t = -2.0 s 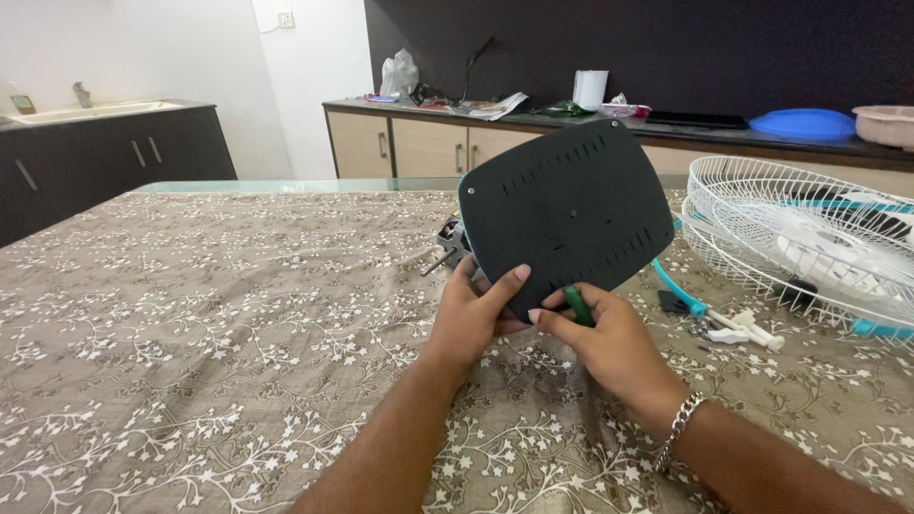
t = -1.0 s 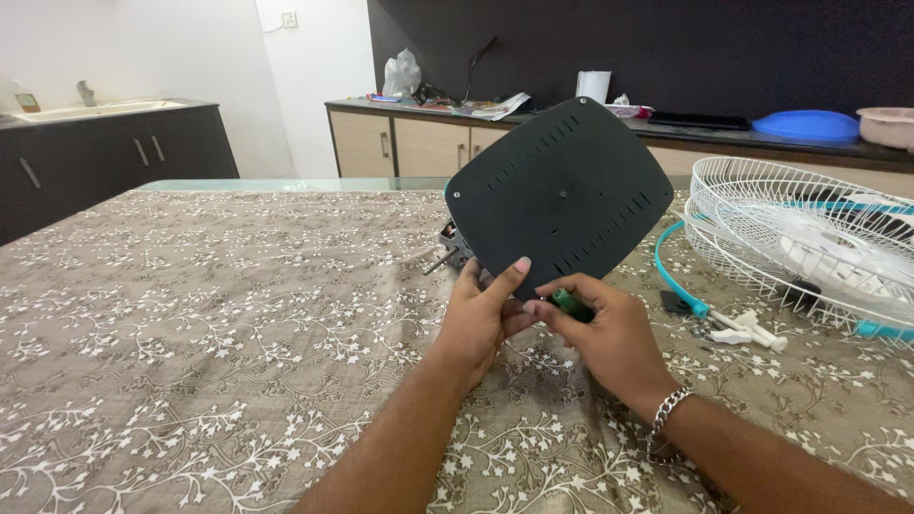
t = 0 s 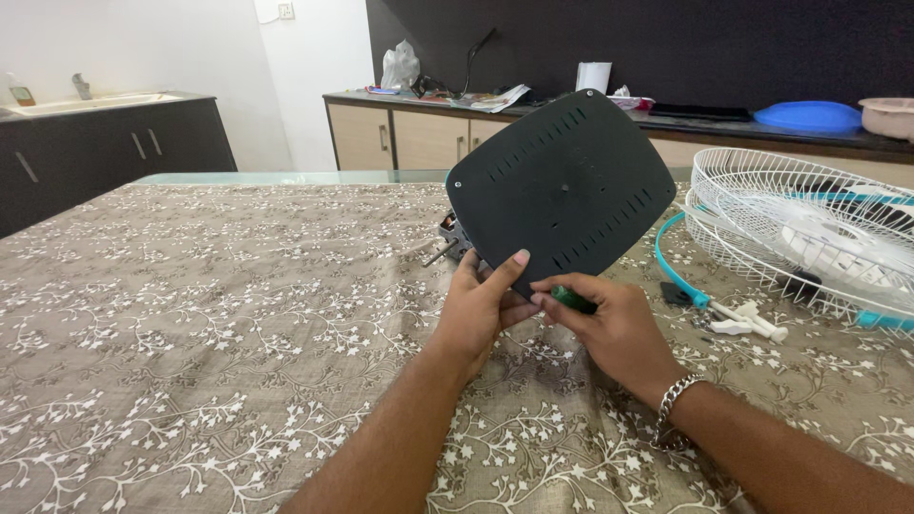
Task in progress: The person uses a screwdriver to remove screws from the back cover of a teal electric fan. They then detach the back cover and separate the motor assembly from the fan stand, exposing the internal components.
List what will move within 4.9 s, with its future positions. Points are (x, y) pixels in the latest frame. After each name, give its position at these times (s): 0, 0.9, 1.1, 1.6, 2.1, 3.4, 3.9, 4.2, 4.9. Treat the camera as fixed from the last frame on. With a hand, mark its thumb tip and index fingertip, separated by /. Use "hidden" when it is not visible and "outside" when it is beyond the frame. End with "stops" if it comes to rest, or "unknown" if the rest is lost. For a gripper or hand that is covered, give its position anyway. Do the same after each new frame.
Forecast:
green-handled screwdriver: (574, 300) (575, 302) (572, 301) (576, 305) (581, 306) (583, 297) (644, 237) (628, 262) (608, 270)
small silver screw: (536, 293) (535, 291) (545, 294) (541, 298) (542, 297) hidden (555, 295) stops
left hand: (520, 255)/(510, 244) (522, 256)/(508, 246) (528, 257)/(513, 248) (528, 260)/(512, 249) (526, 259)/(513, 245) (527, 261)/(514, 248) (540, 283)/(530, 264) (543, 291)/(525, 265) (546, 289)/(528, 250)
right hand: (544, 306)/(538, 290) (541, 304)/(535, 289) (540, 304)/(556, 305) (544, 303)/(551, 302) (551, 307)/(547, 295) (551, 299)/(562, 295) (628, 251)/(615, 231) (629, 255)/(625, 249) (594, 276)/(613, 256)

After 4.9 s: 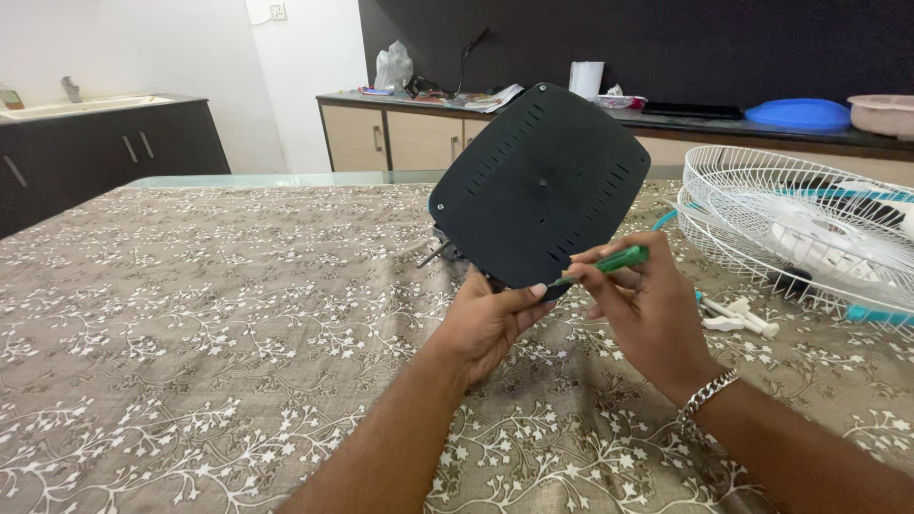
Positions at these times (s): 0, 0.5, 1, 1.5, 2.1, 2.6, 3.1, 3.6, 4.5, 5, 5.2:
black and teal fan base with motor: (540, 188) (538, 191) (536, 184) (541, 186) (542, 188) (544, 189) (538, 189) (538, 195) (556, 217) stops
green-handled screwdriver: (600, 267) (563, 269) (550, 260) (549, 265) (558, 259) (559, 267) (557, 272) (565, 273) (581, 328) stops
small silver screw: (548, 287) (536, 289) (528, 282) (531, 283) (531, 286) (531, 287) (526, 286) (526, 293) (535, 310) stops
left hand: (539, 287)/(521, 248) (526, 286)/(503, 248) (514, 270)/(499, 243) (518, 269)/(503, 245) (520, 270)/(503, 242) (520, 272)/(502, 245) (515, 270)/(505, 247) (516, 276)/(498, 250) (527, 279)/(506, 258) (530, 287)/(506, 258) (532, 288)/(507, 260)
right hand: (586, 273)/(604, 253) (563, 281)/(551, 222) (561, 264)/(546, 230) (556, 272)/(544, 240) (564, 259)/(557, 223) (562, 280)/(550, 233) (545, 294)/(547, 258) (553, 297)/(563, 261) (568, 334)/(588, 335) (570, 335)/(582, 334) (579, 340)/(587, 332)

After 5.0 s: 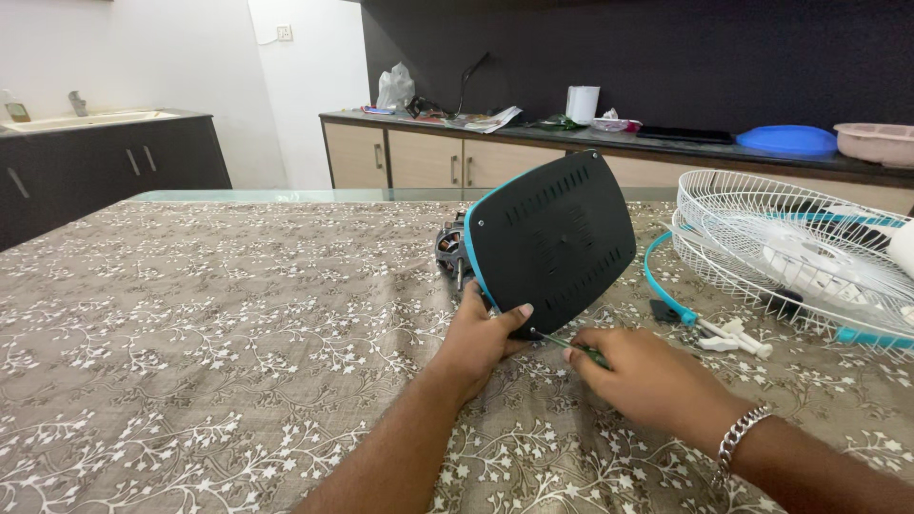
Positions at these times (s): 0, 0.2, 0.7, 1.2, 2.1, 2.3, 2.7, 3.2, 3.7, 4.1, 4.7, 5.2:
black and teal fan base with motor: (553, 241) (554, 243) (557, 250) (551, 249) (553, 251) (552, 250) (530, 266) (517, 272) (534, 261) (563, 251) (500, 229) (524, 232)
green-handled screwdriver: (583, 350) (579, 349) (574, 348) (558, 361) (567, 361) (571, 364) (659, 320) (776, 360) (769, 364) (758, 326) (652, 282) (661, 284)
small silver screw: (533, 330) (533, 332) (532, 339) (524, 338) (526, 338) (526, 337) (463, 304) stops
left hand: (527, 308)/(504, 278) (528, 309)/(505, 281) (528, 313)/(503, 285) (525, 312)/(498, 285) (523, 310)/(496, 292) (522, 311)/(496, 288) (466, 311)/(446, 267) (458, 326)/(435, 297) (472, 279)/(467, 291) (477, 244)/(480, 257) (517, 280)/(486, 280) (574, 288)/(544, 273)
right hand: (565, 356)/(577, 355) (575, 360)/(582, 353) (555, 353)/(562, 357) (564, 354)/(551, 373) (555, 344)/(566, 348) (552, 346)/(562, 351) (626, 309)/(632, 331) (740, 387)/(764, 391) (746, 388)/(775, 398) (740, 321)/(757, 355) (633, 276)/(627, 285) (639, 288)/(616, 278)

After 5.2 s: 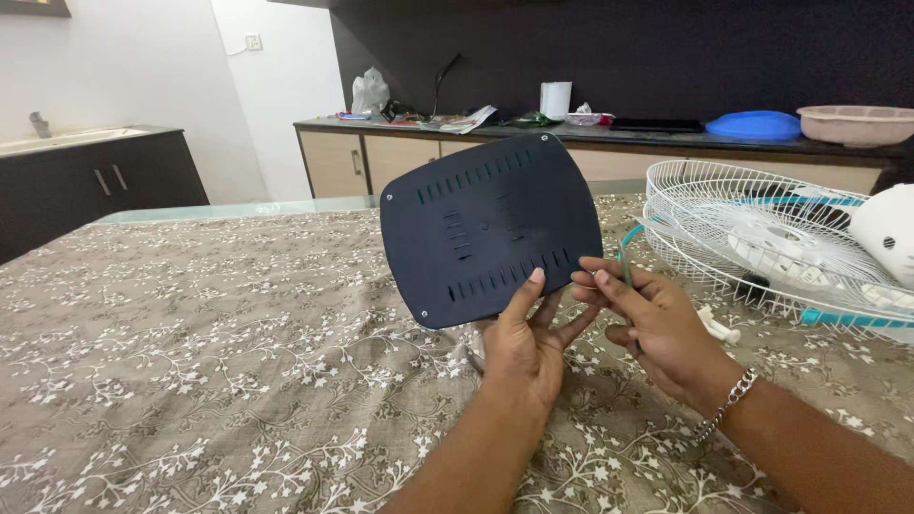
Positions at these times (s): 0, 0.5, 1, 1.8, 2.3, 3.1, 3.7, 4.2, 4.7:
green-handled screwdriver: (627, 274) (641, 284) (636, 285) (640, 291) (636, 292) (632, 298) (637, 294) stops
small silver screw: hidden (603, 281) (597, 285) (592, 285) (587, 287) stops
right hand: (606, 279)/(584, 270) (615, 286)/(605, 291) (610, 289)/(598, 295) (602, 293)/(605, 270) (594, 300)/(597, 293) (590, 299)/(584, 282) (595, 299)/(586, 287) stops

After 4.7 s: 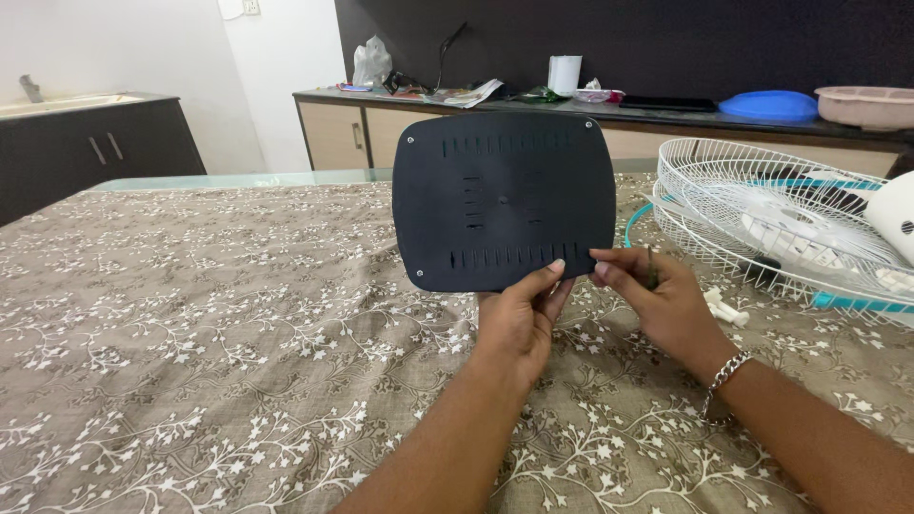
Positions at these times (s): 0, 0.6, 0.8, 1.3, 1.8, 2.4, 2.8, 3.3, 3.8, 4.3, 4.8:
green-handled screwdriver: (651, 271) (645, 271) (645, 274) (649, 272) (657, 268) (622, 271) (647, 255) (691, 233) (666, 250) (648, 254) (623, 246)
left hand: (558, 267)/(513, 247) (558, 267)/(516, 249) (557, 268)/(513, 249) (558, 267)/(514, 247) (550, 262)/(505, 239) (556, 249)/(521, 242) (564, 252)/(528, 243) (581, 261)/(526, 240) (583, 262)/(528, 244) (584, 262)/(529, 238) (584, 265)/(555, 242)
right hand: (608, 273)/(596, 259) (609, 271)/(597, 259) (598, 275)/(599, 247) (608, 272)/(601, 260) (648, 266)/(641, 226) (613, 264)/(607, 237) (641, 250)/(637, 224) (659, 241)/(650, 239) (632, 256)/(633, 256) (614, 260)/(615, 244) (599, 273)/(631, 207)

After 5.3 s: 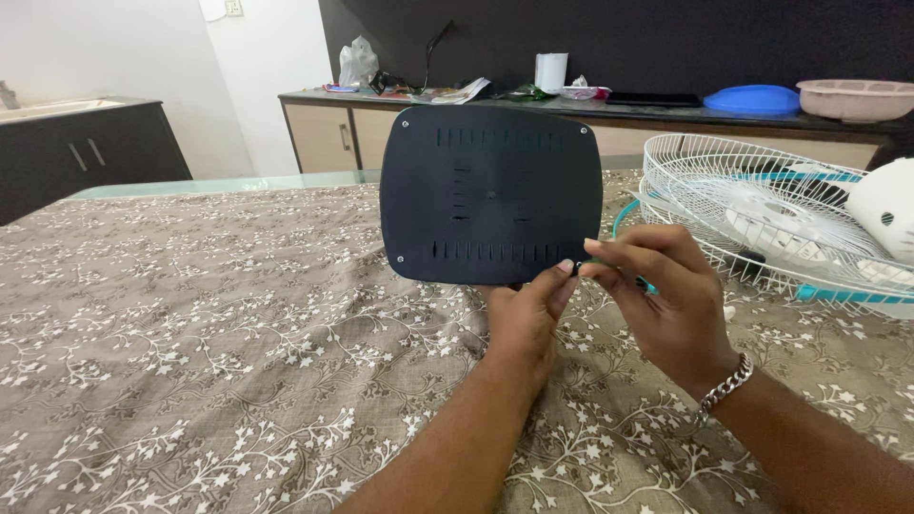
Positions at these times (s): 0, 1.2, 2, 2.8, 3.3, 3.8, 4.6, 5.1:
green-handled screwdriver: (600, 261) (609, 260) hidden (601, 258) (609, 256) (602, 254) (604, 260) (631, 279)
small silver screw: (577, 264) (574, 265) (570, 269) (567, 263) (564, 261) (559, 266) (555, 265) (571, 272)
left hand: (565, 266)/(550, 253) (563, 265)/(547, 256) (558, 267)/(531, 249) (557, 265)/(522, 247) (555, 262)/(526, 249) (561, 262)/(546, 252) (552, 263)/(520, 245) (559, 280)/(531, 266)
right hand: (594, 277)/(597, 245) (609, 275)/(605, 239) (592, 289)/(589, 265) (601, 272)/(595, 239) (588, 273)/(610, 244) (607, 271)/(621, 233) (596, 271)/(613, 244) (623, 297)/(649, 293)

